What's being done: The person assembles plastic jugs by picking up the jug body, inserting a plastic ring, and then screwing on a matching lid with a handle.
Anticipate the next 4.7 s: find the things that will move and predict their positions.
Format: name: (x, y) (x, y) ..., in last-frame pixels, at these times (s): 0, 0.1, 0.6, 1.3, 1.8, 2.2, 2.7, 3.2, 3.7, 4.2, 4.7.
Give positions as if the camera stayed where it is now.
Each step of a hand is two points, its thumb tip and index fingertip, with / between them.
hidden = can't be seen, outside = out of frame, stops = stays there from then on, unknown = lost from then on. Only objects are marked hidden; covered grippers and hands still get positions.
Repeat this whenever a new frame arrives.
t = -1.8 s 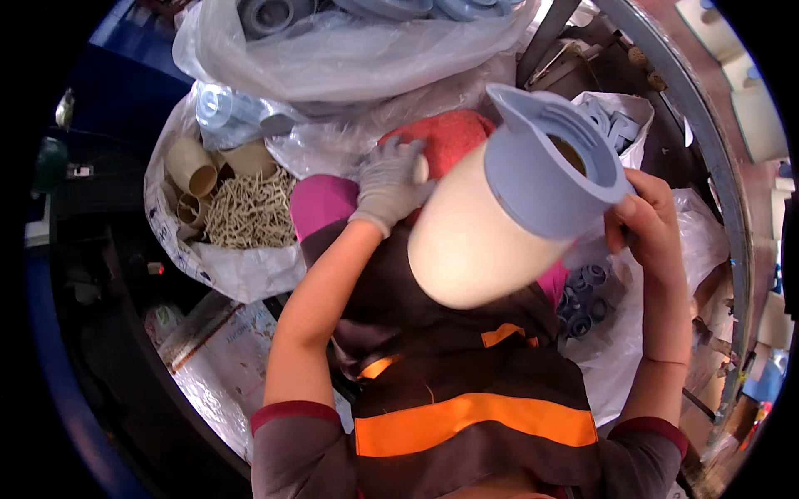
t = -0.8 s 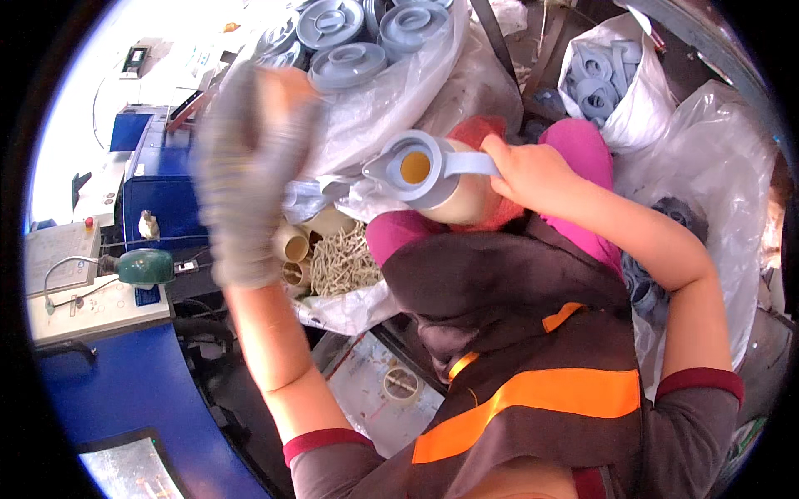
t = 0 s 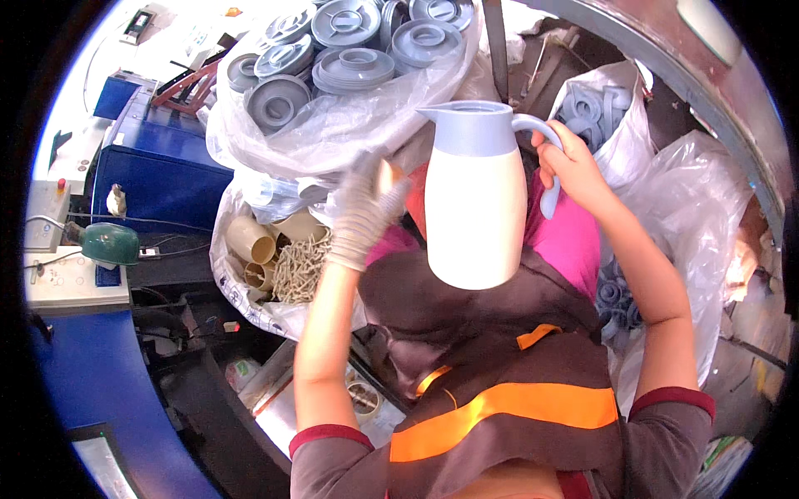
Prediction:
cream plastic jug body: (474, 218) (476, 221) (433, 256) (355, 244) (363, 247) (374, 239) (468, 279) hidden hidden hidden hidden
blue-grey jug top with handle: (474, 127) (470, 130) (368, 242) (306, 296) (319, 291) (312, 284) (390, 225) hidden hidden hidden hidden
cream plastic ring: (385, 178) (411, 190) (417, 208) stops
round blue-grey threaded base: hidden hidden (269, 104) (286, 138) (354, 197) (427, 200) (598, 115) (712, 74) hidden hidden hidden
cream plastic jug body: (361, 400) (361, 400) (361, 400) (361, 400) (361, 400) (361, 400) (361, 400) (361, 400) (361, 400) (361, 400) (384, 427)
left hand: (403, 180)/(379, 148) (423, 189)/(407, 160) (367, 233)/(379, 227) (293, 299)/(314, 278) (305, 289)/(326, 269) (291, 282)/(315, 259) (378, 236)/(375, 218) (318, 289)/(319, 283) (386, 405)/(370, 384) (373, 411)/(360, 400) (378, 403)/(372, 389)
right hand: (541, 150)/(534, 147) (541, 149)/(534, 146) (386, 81)/(390, 78) (280, 142)/(286, 115) (384, 210)/(366, 162) (432, 209)/(426, 176) (487, 213)/(481, 231) unknown

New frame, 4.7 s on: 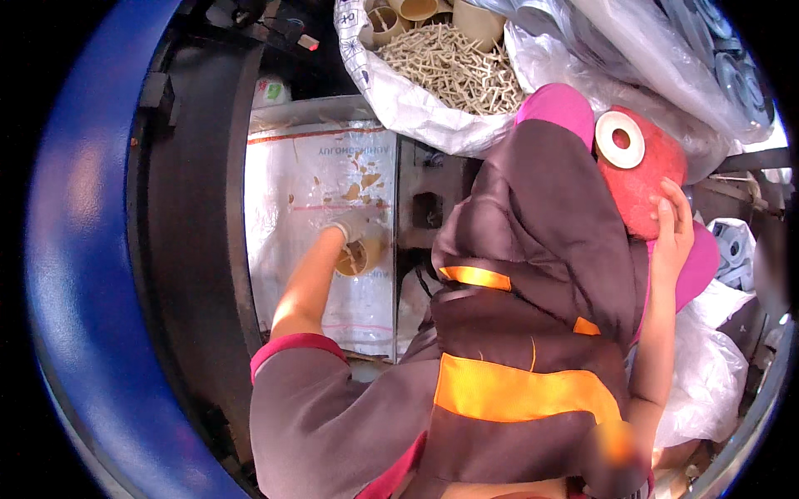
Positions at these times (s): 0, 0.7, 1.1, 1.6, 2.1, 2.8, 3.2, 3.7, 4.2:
cream plastic jug body: (361, 253) (359, 193) (571, 256) (580, 277) (594, 252) (597, 268) (611, 272) (607, 265) (605, 274)
cream plastic sprue: hidden (354, 181) (557, 213) (577, 189) hidden hidden hidden hidden hidden
blue-grey jug top with handle: hidden hidden hidden hidden hidden (637, 350) (637, 350) (638, 351) (652, 226)
left hand: (377, 228)/(382, 209) (351, 159)/(356, 147) (602, 158)/(605, 159) (573, 260)/(581, 233) (589, 187)/(581, 186) (620, 190)/(624, 195) (638, 203)/(639, 206) (632, 197)/(633, 201) (661, 175)/(669, 185)
right hand: (666, 203)/(667, 184) (608, 200)/(606, 178) (595, 282)/(616, 250) (612, 266)/(623, 256) (685, 263)/(692, 247) (627, 319)/(622, 316) (635, 331)/(638, 331) (641, 349)/(638, 354) (699, 346)/(695, 319)

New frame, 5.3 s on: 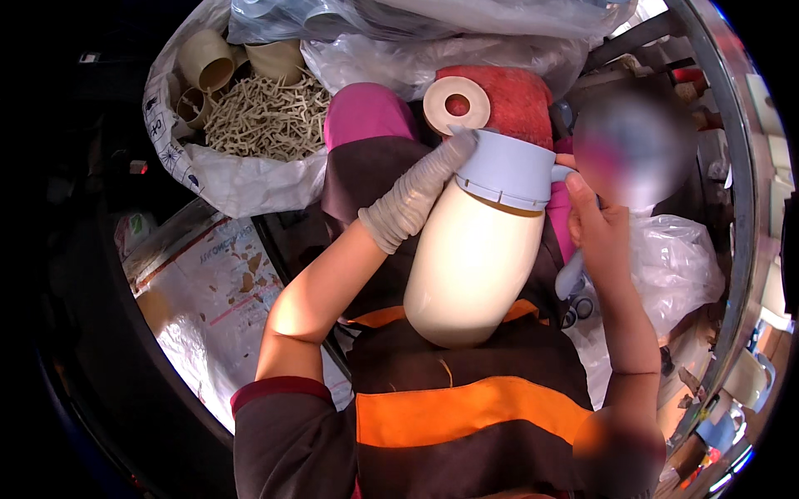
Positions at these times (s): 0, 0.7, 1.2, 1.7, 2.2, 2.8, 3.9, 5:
cream plastic ring: (457, 106) (457, 106) (457, 106) (427, 61) (572, 70) (635, 90) (474, 95) hidden
cream plastic jug body: (472, 268) (470, 294) (479, 321) (559, 181) (532, 142) (530, 135) (548, 208) (395, 97)
blue-grey jug top with handle: (506, 171) (490, 199) (520, 247) (616, 132) (583, 123) (577, 114) (569, 111) (285, 111)
left hand: (472, 138)/(510, 144) (495, 229)/(501, 178) (506, 152)/(510, 142) (470, 70)/(444, 30) (598, 101)/(620, 49) (667, 118)/(716, 62) (501, 104)/(498, 66) (264, 102)/(304, 94)
right hand: (573, 178)/(558, 164) (561, 202)/(543, 192) (599, 273)/(575, 277) (666, 200)/(651, 181) (575, 140)/(593, 118) (576, 143)/(596, 129) (629, 160)/(619, 150) outside

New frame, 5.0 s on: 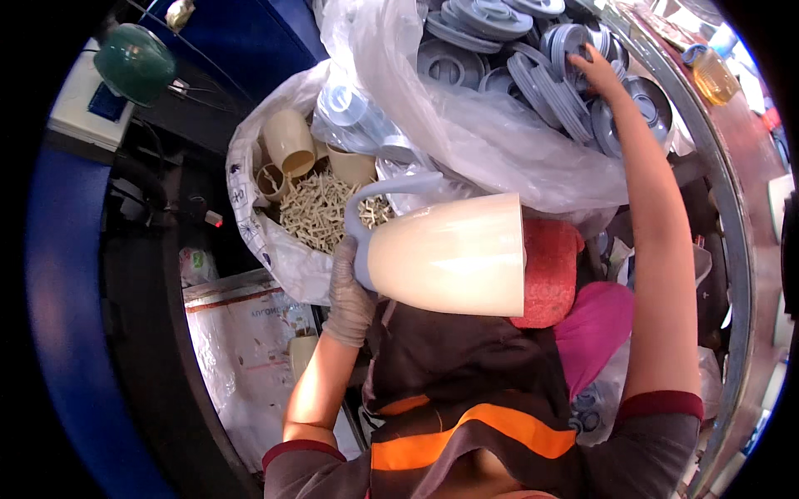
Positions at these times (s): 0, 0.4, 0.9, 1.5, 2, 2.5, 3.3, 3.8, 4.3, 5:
cream plastic jug body: (449, 254) (448, 247) (462, 297) (562, 383) hidden hidden hidden hidden hidden hidden
blue-grey jug top with handle: (363, 254) (356, 257) (382, 282) (544, 314) hidden hidden hidden hidden hidden hidden
round blue-grey threaded base: (572, 52) (562, 196) (551, 325) (584, 424) (755, 301) hidden hidden hidden hidden hidden
cream plastic jug body: (302, 356) (302, 356) (302, 356) (302, 356) (302, 356) (302, 356) (324, 387) (305, 352) (455, 427) (490, 405)
cream plastic sprue: hidden hidden hidden hidden hidden hidden hidden (304, 315) (465, 376) hidden
left hand: (347, 239)/(378, 233) (339, 242)/(378, 229) (372, 259)/(404, 254) (545, 327)/(542, 291) (519, 498)/(559, 477) (304, 291)/(299, 290) (325, 354)/(320, 345) (320, 360)/(300, 357) (446, 410)/(457, 376) (482, 364)/(496, 331)
right hand: (567, 54)/(579, 41) (574, 212)/(571, 155) (546, 351)/(568, 294) (602, 375)/(582, 372) unknown

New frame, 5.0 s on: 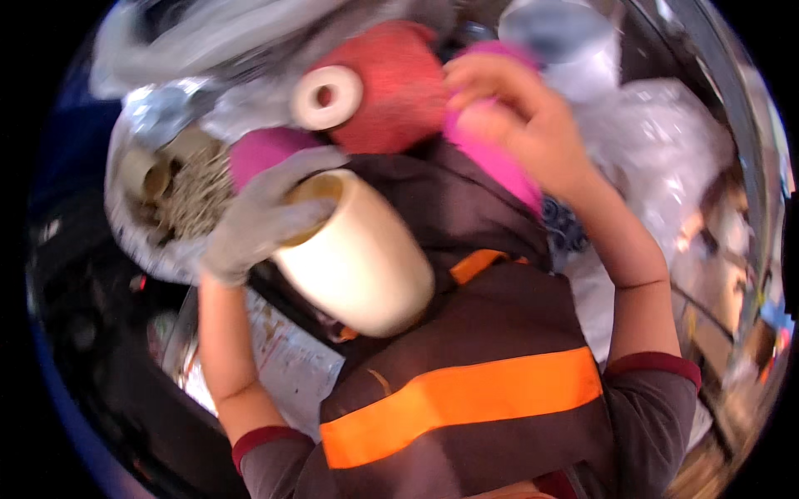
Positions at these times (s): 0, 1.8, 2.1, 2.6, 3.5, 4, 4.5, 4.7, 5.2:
cream plastic jug body: (353, 256) (379, 259) (355, 258) (374, 248) (391, 256) (393, 262) (400, 264) (405, 271) (419, 154)
blue-grey jug top with handle: hidden (389, 134) (446, 72) (401, 82) (370, 153) (369, 162) (378, 163) (389, 166) (485, 40)
left hand: (335, 213)/(342, 166) (323, 117)/(372, 104) (342, 170)/(378, 139) (343, 174)/(372, 147) (319, 176)/(371, 141) (359, 190)/(374, 139) (373, 198)/(380, 145) (379, 206)/(393, 151) (342, 96)/(305, 56)
right hand: (465, 123)/(458, 92) (500, 148)/(485, 113) (533, 59)/(516, 38) (483, 72)/(473, 83) (428, 123)/(419, 110) (434, 130)/(422, 114) (437, 135)/(425, 124) (445, 130)/(448, 154) (564, 51)/(561, 87)

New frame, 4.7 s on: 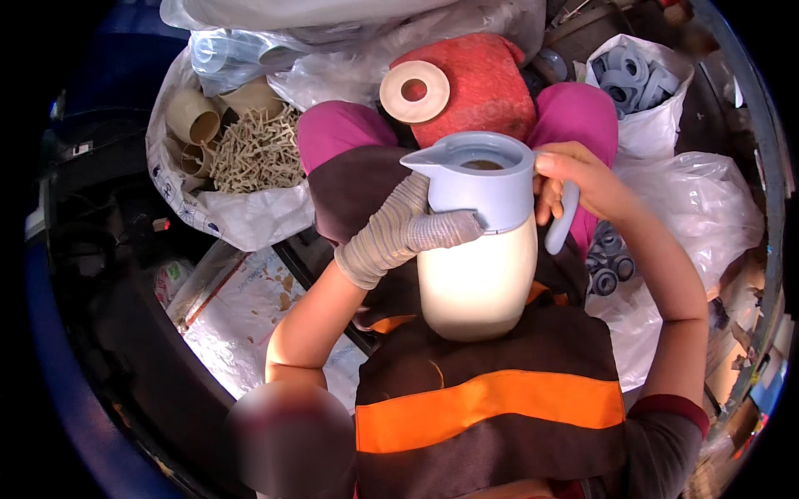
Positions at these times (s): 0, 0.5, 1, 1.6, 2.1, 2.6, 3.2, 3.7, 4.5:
cream plastic ring: (415, 91) (416, 79) (482, 5) outside (397, 58) hidden hidden hidden (426, 99)
cream plastic jug body: (477, 283) (522, 180) (465, 113) (462, 111) (516, 142) (485, 139) (365, 111) (354, 113) (426, 181)
blue-grey jug top with handle: (481, 180) (601, 94) (515, 62) (484, 68) (545, 26) (413, 82) (273, 152) (275, 164) (300, 190)
round blue-grey threaded base: hidden hidden hidden hidden outside outside outside (418, 23) hidden
left hand: (475, 218)/(486, 165) (433, 93)/(404, 43) (496, 33)/outside (518, 12)/outside (430, 69)/(412, 23) (424, 111)/(418, 96) (247, 145)/(282, 124) (251, 157)/(283, 132) (330, 252)/(302, 210)
right hand: (539, 160)/(530, 181) (664, 128)/(649, 155) (511, 85)/(516, 53) (528, 103)/(539, 73) (617, 77)/(607, 70) (474, 37)/(462, 20) outside (453, 34)/outside (503, 75)/(486, 91)

